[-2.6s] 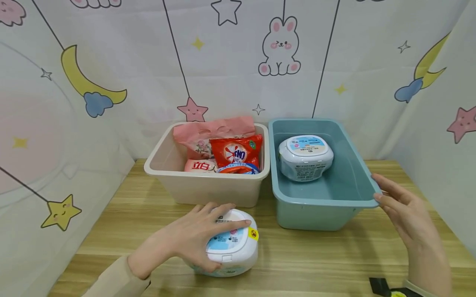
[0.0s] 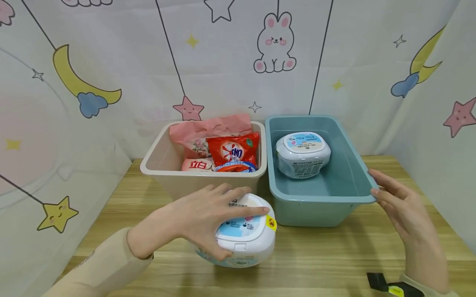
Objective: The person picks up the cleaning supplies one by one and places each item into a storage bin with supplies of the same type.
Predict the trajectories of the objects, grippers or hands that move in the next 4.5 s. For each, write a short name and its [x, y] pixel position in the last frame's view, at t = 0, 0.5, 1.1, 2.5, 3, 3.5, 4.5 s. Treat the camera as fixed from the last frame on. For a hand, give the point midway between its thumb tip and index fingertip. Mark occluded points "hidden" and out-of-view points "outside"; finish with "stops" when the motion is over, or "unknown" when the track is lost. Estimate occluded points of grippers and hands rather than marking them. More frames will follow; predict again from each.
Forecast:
white laundry pod tub with blue label: [237, 230] [239, 228] [242, 226] [249, 215] [254, 204] [271, 195] [302, 176]
left hand: [246, 230] [249, 228] [252, 228] [260, 218] [265, 203] [282, 194] [314, 175]

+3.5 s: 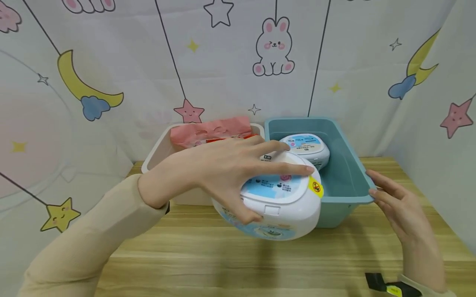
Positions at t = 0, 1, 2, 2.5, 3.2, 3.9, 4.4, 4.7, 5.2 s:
white laundry pod tub with blue label: [269, 195] [300, 176] [322, 160] [321, 160] [318, 166] [316, 171] [316, 175] [313, 178] [312, 180]
left hand: [279, 194] [311, 175] [335, 152] [335, 153] [331, 159] [328, 167] [331, 171] [328, 175] unknown

